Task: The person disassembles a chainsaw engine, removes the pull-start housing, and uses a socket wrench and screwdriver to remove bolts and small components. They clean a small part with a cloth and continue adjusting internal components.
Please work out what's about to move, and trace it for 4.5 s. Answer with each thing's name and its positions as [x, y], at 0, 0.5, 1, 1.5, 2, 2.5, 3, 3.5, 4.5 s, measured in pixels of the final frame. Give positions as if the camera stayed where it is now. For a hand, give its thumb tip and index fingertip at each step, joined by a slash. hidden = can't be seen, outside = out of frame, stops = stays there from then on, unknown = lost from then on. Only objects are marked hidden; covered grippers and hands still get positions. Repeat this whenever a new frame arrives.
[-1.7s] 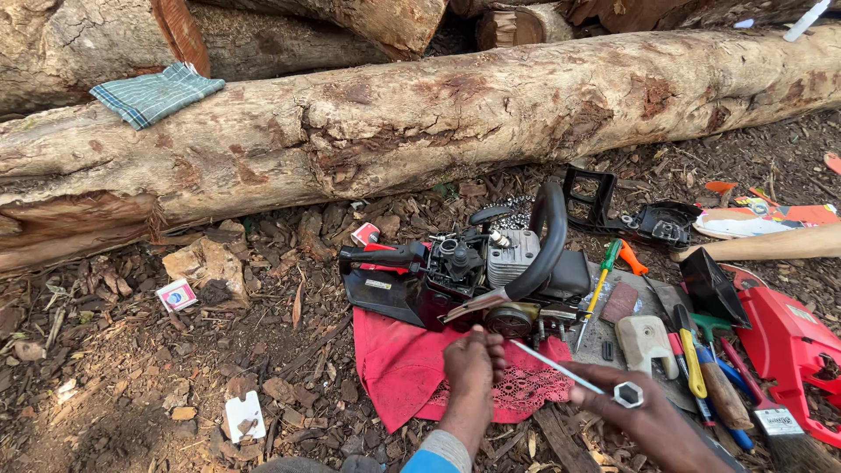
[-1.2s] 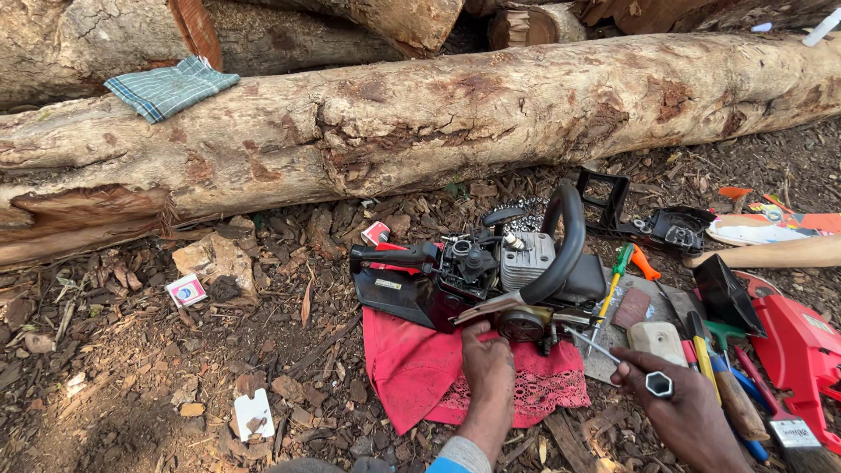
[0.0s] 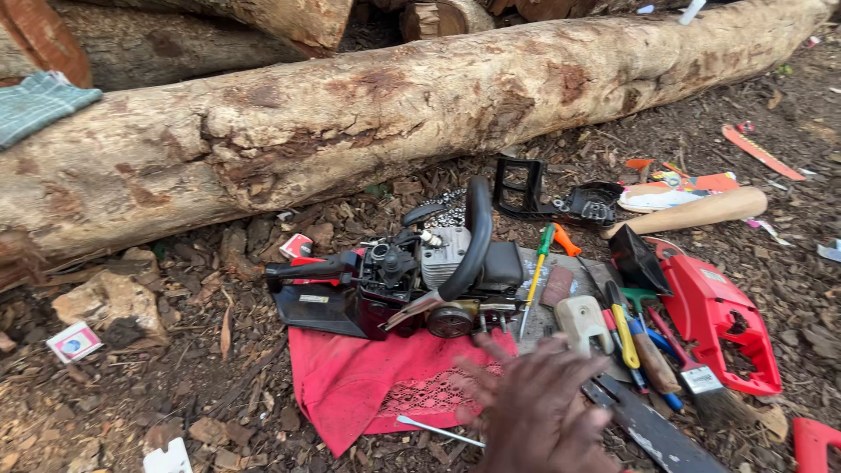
small black ribbed part: hidden hidden hidden hidden hidden hidden [495, 372] [474, 356] [493, 336]
wooden-handled tool: [652, 357] [652, 357] [652, 357] [652, 357] [652, 357] [652, 357] [619, 339] [591, 346] [591, 346]
green T-handle wrench: [637, 298] [637, 298] [637, 298] [637, 298] [637, 298] [637, 298] [637, 298] [637, 298] [615, 272]
left hand: [596, 401]/[583, 383] [495, 334]/[534, 351] [450, 334]/[467, 335] [458, 336]/[473, 338] [487, 340]/[505, 355] [485, 362]/[481, 349] [484, 367]/[489, 361] [469, 364]/[476, 346] [489, 341]/[496, 324]
right hand: [501, 389]/[510, 381] [544, 338]/[540, 330] [555, 351]/[543, 328] [541, 341]/[536, 331] [532, 341]/[523, 325] [653, 340]/[658, 341] [621, 331]/[634, 344] [629, 347]/[645, 355] [622, 320]/[629, 329]

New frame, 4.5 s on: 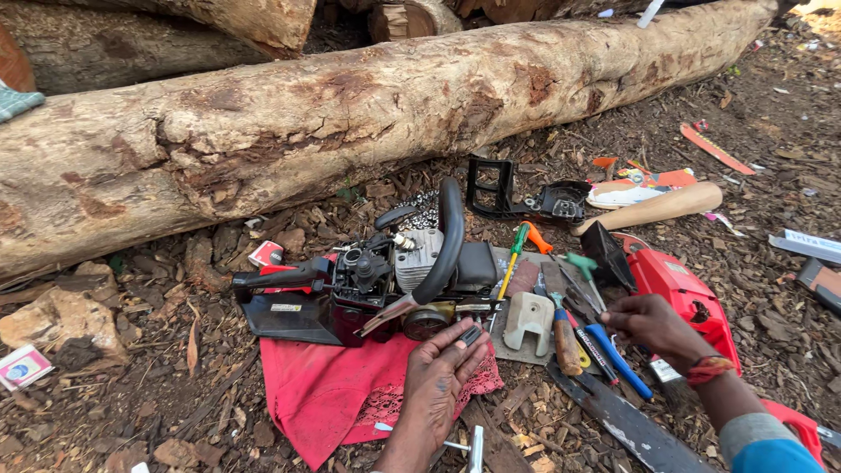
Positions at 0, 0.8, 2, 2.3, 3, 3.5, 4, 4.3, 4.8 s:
small black ribbed part: [469, 336] [470, 366] hidden hidden hidden hidden hidden hidden hidden
orange-handled screwdriver: [544, 247] [544, 247] [539, 378] [523, 347] [529, 349] [524, 335] [524, 330] [516, 334] [530, 338]
green T-handle wrench: [585, 268] [537, 274] stops
left hand: [465, 341]/[472, 324] [462, 346]/[483, 348] [531, 422]/[508, 415] [522, 371]/[505, 392] [523, 364]/[515, 365] [516, 349]/[509, 364] [512, 348]/[511, 361] [502, 345]/[507, 357] [515, 354]/[509, 372]
right hand: [593, 314]/[600, 323] [594, 299]/[604, 303] [643, 309]/[632, 319] [702, 260]/[660, 276] [574, 304]/[558, 316] [553, 320]/[545, 321] [537, 334]/[530, 330] [519, 351]/[514, 351] [554, 314]/[539, 321]

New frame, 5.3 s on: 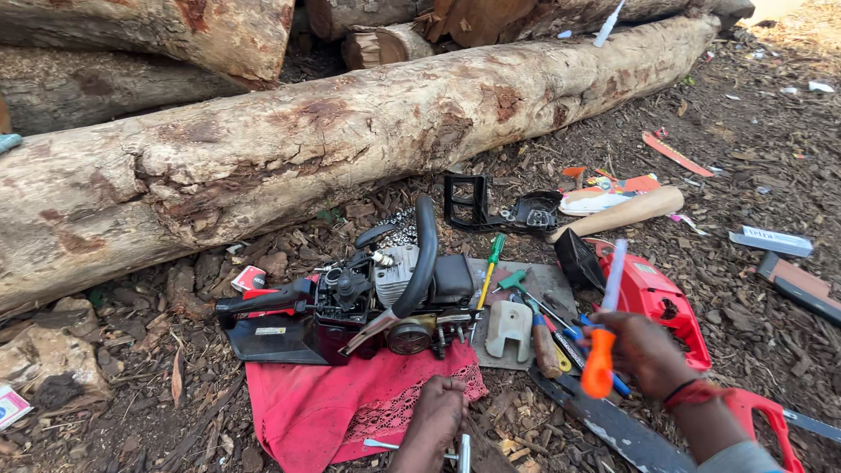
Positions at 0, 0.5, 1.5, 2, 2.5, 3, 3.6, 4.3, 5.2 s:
small black ribbed part: hidden [439, 359] [433, 365] [443, 364] [441, 369] [448, 375] [441, 362] hidden hidden
orange-handled screwdriver: [606, 326] [709, 345] stops
wooden-handled tool: [544, 346] [544, 346] [544, 346] [544, 346] [544, 346] [544, 346] [544, 346] [544, 346] [570, 342]
green T-handle wrench: [515, 282] [515, 282] [515, 282] [515, 282] [515, 282] [525, 240] hidden hidden hidden
left hand: [463, 392]/[467, 383] [452, 365]/[445, 343] [410, 348]/[434, 346] [440, 360]/[442, 346] [446, 371]/[438, 358] [446, 366]/[443, 355] [435, 364]/[437, 348] [442, 366]/[434, 356] [429, 372]/[425, 359]
right hand: [601, 316]/[591, 323] [748, 278]/[738, 270] [453, 389]/[456, 385] [578, 314]/[578, 310] [556, 326]/[564, 323] [564, 288]/[556, 302] [609, 309]/[607, 310] [609, 324]/[609, 324] [558, 322]/[559, 314]

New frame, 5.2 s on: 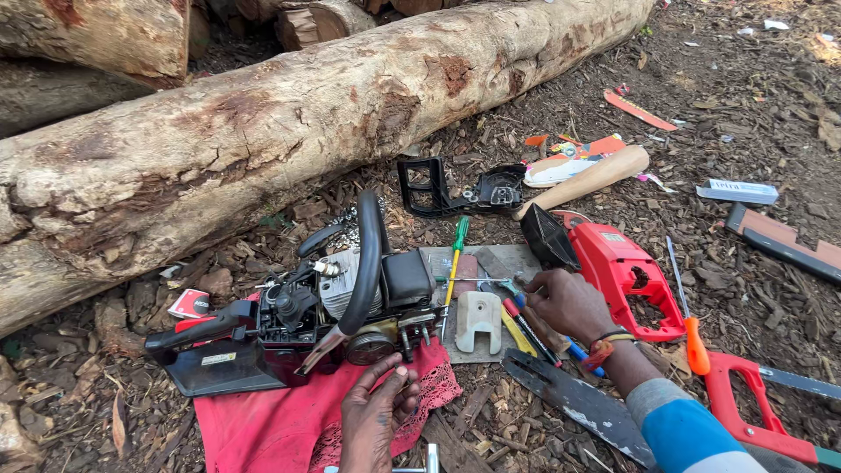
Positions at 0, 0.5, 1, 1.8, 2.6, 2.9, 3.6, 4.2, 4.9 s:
silver T-shaped socket wrench: [414, 469] [414, 469] [414, 469] [429, 425] [472, 334] [461, 344] [450, 359] stops
wooden-handled tool: [541, 326] hidden hidden [515, 342] stops
left hand: [402, 372]/[398, 358] [409, 380]/[405, 364] [408, 380]/[403, 363] [384, 348]/[394, 340] [383, 361]/[391, 350] [398, 359]/[397, 336] [385, 349]/[392, 326] [378, 346]/[388, 326] [381, 341]/[388, 322]
right hand: [531, 301]/[533, 292] [500, 302]/[488, 291] [514, 300]/[508, 294] [450, 433]/[442, 419] [490, 343]/[493, 346] [478, 351]/[482, 352] [459, 370]/[467, 368] [459, 371]/[471, 369] [457, 374]/[474, 367]

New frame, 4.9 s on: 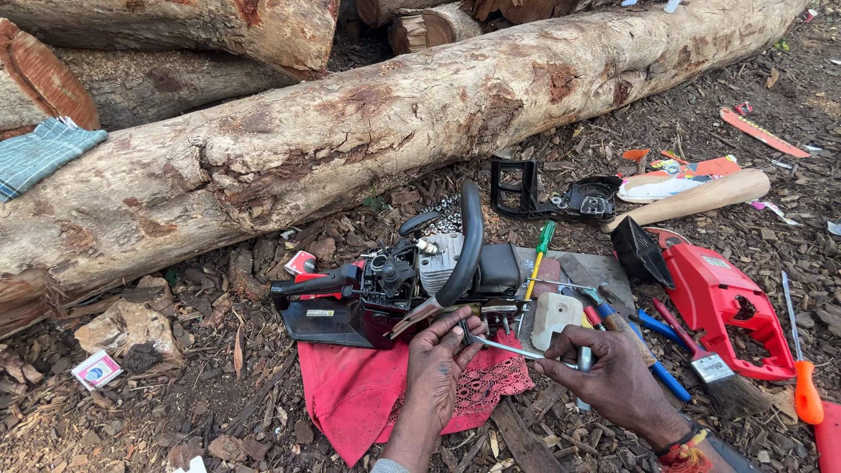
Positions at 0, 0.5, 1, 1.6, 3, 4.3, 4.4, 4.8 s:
silver T-shaped socket wrench: [530, 355] [528, 356] [526, 359] [516, 362] [516, 351] [517, 373] [518, 372] [524, 368]
small black ribbed part: [464, 332] [467, 332] [466, 334] [460, 328] [464, 321] [469, 344] [468, 342] [479, 343]
left hand: [460, 327]/[468, 311] [464, 329]/[474, 311] [466, 332]/[470, 314] [456, 327]/[460, 312] [454, 321]/[457, 308] [463, 344]/[475, 324] [464, 344]/[476, 324] [475, 344]/[485, 327]
right hand: [535, 368]/[553, 366] [534, 371]/[552, 369] [536, 374]/[552, 380] [525, 377]/[535, 383] [525, 367]/[524, 357] [532, 385]/[532, 379] stops

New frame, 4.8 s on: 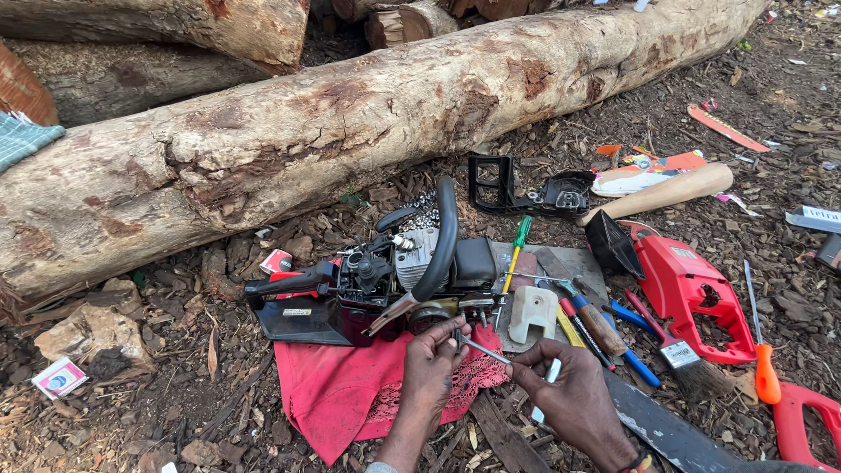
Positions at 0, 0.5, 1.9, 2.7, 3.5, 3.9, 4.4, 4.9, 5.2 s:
silver T-shaped socket wrench: [502, 360] [496, 357] [499, 357] [502, 352] [513, 368] [501, 356] [541, 377] [518, 371] [506, 367]
small black ribbed part: [459, 338] [449, 328] [450, 334] [448, 336] [440, 332] [464, 339] [505, 343] [482, 345] [469, 346]
left hand: [454, 338]/[464, 321] [451, 333]/[453, 311] [442, 337]/[447, 324] [441, 328]/[442, 320] [433, 324]/[430, 309] [457, 335]/[456, 326] [499, 352]/[501, 335] [441, 333]/[445, 339] [463, 347]/[465, 340]
right hand: [510, 368]/[515, 374] [505, 370]/[505, 371] [508, 367]/[512, 367] [513, 363]/[517, 364] [524, 373]/[532, 376] [504, 365]/[505, 358] [510, 358]/[509, 360] [537, 379]/[530, 372] [517, 373]/[509, 344]

